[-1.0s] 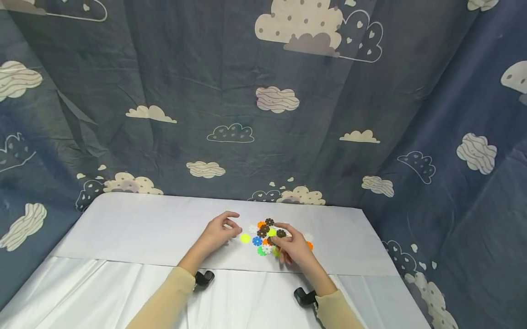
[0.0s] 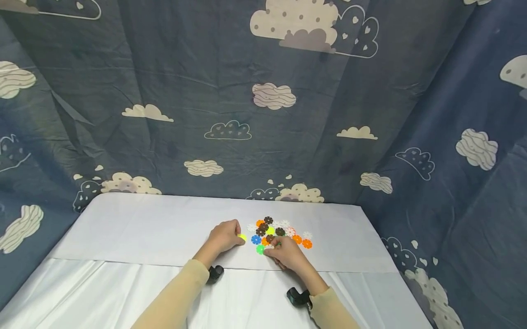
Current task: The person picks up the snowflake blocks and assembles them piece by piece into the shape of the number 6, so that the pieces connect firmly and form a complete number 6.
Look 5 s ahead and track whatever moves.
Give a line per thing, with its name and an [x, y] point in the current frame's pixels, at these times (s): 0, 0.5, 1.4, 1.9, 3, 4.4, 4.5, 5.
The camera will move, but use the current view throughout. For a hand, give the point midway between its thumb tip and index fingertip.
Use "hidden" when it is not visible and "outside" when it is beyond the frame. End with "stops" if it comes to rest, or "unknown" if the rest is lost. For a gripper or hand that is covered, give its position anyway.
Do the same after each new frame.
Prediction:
yellow snowflake block: [242, 238] [240, 235] [241, 244] [242, 247] [240, 256] stops
white snowflake block: [268, 248] [266, 248] [254, 242] [251, 246] [245, 251] stops
light green snowflake block: [260, 249] [260, 249] [260, 249] hidden hidden [266, 246] [266, 246] [254, 240]
left hand: [250, 238] [250, 239] [250, 246] [251, 248] stops
right hand: [274, 249] [273, 248] [262, 242] [260, 246] [257, 250] [273, 248] [272, 247] [265, 243]

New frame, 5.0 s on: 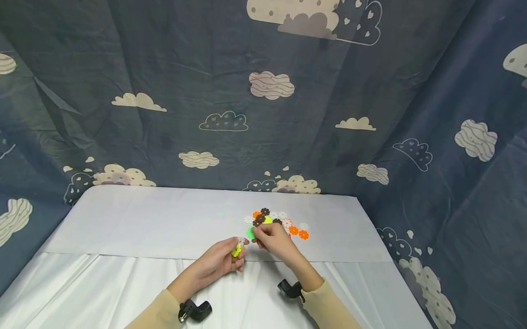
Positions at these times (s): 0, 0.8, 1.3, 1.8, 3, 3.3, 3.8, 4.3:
yellow snowflake block: [236, 251] [237, 249] [234, 258] [235, 254] [227, 257] [228, 257] [229, 260] [231, 263]
white snowflake block: [241, 242] hidden hidden [235, 245] [230, 247] [230, 247] [232, 250] [233, 253]
light green snowflake block: [251, 233] [248, 241] [244, 242] [235, 236] [234, 238] [234, 239] [236, 242] [238, 244]
white snowflake block: [287, 223] [287, 223] [287, 223] [287, 223] [269, 226] [253, 231] [246, 237] [244, 239]
right hand: [262, 235] [260, 242] [265, 237] [296, 221] [277, 232] [263, 236] [256, 241] [254, 243]

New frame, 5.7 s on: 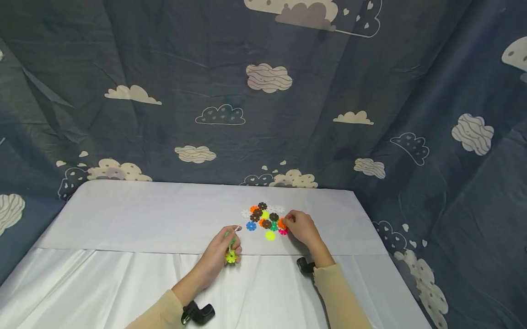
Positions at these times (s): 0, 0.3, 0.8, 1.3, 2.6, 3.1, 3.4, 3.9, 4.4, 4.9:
yellow snowflake block: [231, 257] [230, 256] hidden hidden [231, 263] [229, 264] [229, 263] [229, 264] stops
white snowflake block: [230, 248] hidden hidden hidden hidden [229, 256] stops
light green snowflake block: [230, 239] [228, 236] [230, 237] [232, 240] [232, 248] stops
orange snowflake block: [282, 223] [264, 220] [249, 227] [246, 231] [239, 231] stops
orange snowflake block: [291, 226] [291, 226] [291, 226] [291, 226] hidden [291, 225] [289, 224] [257, 225] [249, 230] [247, 230]
right hand: [291, 221] [273, 219] [258, 226] [256, 228] [278, 215] [297, 225] [295, 223] [267, 224] [258, 230] [256, 230]

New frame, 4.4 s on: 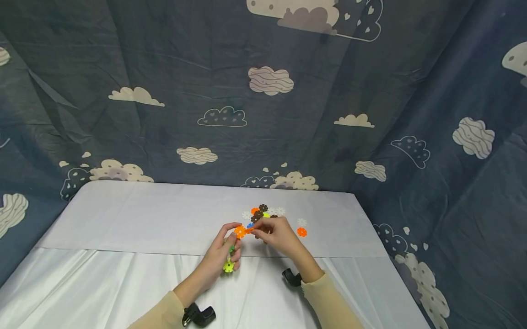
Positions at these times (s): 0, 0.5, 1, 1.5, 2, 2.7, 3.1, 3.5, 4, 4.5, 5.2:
yellow snowflake block: [229, 267] [229, 269] [225, 264] [226, 273] [232, 270] [226, 273] [226, 274] [226, 273] [225, 271] [249, 275] [255, 266]
white snowflake block: [229, 259] [229, 260] [227, 262] [225, 265] [228, 263] [225, 265] [224, 265] [230, 267] [236, 268] [242, 270] [248, 267]
light green snowflake block: [232, 249] [232, 251] [228, 249] [227, 251] [226, 253] [226, 256] hidden hidden hidden [236, 263] [240, 264]
orange snowflake block: [240, 232] [239, 233] [239, 234] [227, 236] [231, 238] [228, 236] [229, 237] [230, 238] [229, 238] [239, 248] [230, 249]
orange snowflake block: [249, 231] [248, 231] [247, 233] [236, 233] [235, 231] [236, 232] [238, 234] [240, 235] [239, 236] [242, 240] [231, 241]
orange snowflake block: [302, 232] [302, 232] [302, 232] [302, 231] [301, 231] [274, 226] [255, 233] [251, 234] [248, 236] [245, 231] [234, 232]
right hand: [259, 231] [256, 232] [256, 234] [286, 220] [309, 231] [283, 229] [265, 234] [262, 236] [256, 237] [260, 225] [277, 236]

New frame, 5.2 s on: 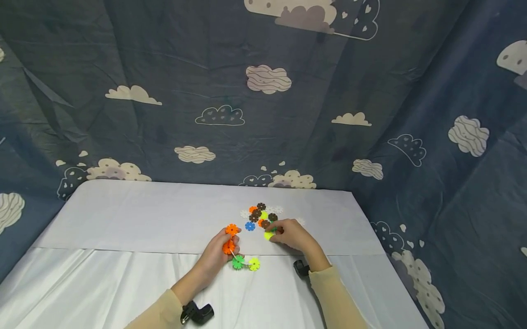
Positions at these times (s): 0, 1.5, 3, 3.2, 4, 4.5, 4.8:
yellow snowflake block: [254, 264] [252, 282] [255, 272] [255, 264] [258, 265] [256, 270] [255, 271]
white snowflake block: [246, 265] [244, 278] [246, 273] [248, 267] [250, 268] [247, 272] [246, 273]
light green snowflake block: [238, 262] [235, 273] [238, 271] [239, 266] [241, 267] [239, 270] [238, 271]
white snowflake block: [232, 255] [231, 264] [233, 264] [234, 261] [235, 263] [232, 265] [232, 266]
orange snowflake block: [228, 248] [231, 255] [230, 257] [231, 256] [233, 258] [226, 257] [227, 258]
yellow snowflake block: [269, 235] [245, 235] [239, 232] [239, 232] [240, 235] [235, 233] [234, 232]
white snowflake block: hidden hidden [267, 221] [255, 225] [246, 231] [238, 228] [238, 227]
right hand: [275, 235] [253, 234] [276, 223] [265, 225] [256, 232] [298, 214] [307, 221]

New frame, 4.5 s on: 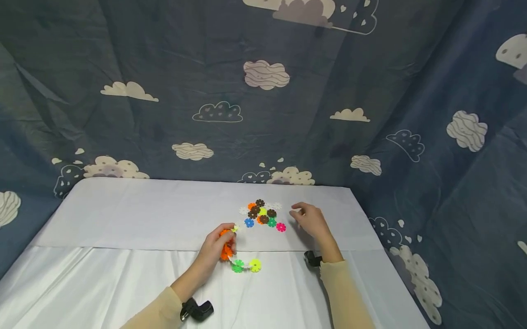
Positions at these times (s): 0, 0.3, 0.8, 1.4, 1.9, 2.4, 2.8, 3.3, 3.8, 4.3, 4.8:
white snowflake block: [300, 218] [300, 218] [271, 218] [251, 220] [248, 224] [246, 225] [245, 225] [244, 226] [241, 228] [236, 225] [237, 224]
pink snowflake block: [281, 227] [281, 227] [281, 227] [281, 227] [281, 227] [281, 227] [281, 227] [281, 227] [284, 225] [254, 222] [248, 224]
right hand: [296, 210] [306, 217] [280, 218] [261, 224] [259, 226] [257, 226] [255, 226] [282, 212] [290, 227] [263, 224] [257, 226]

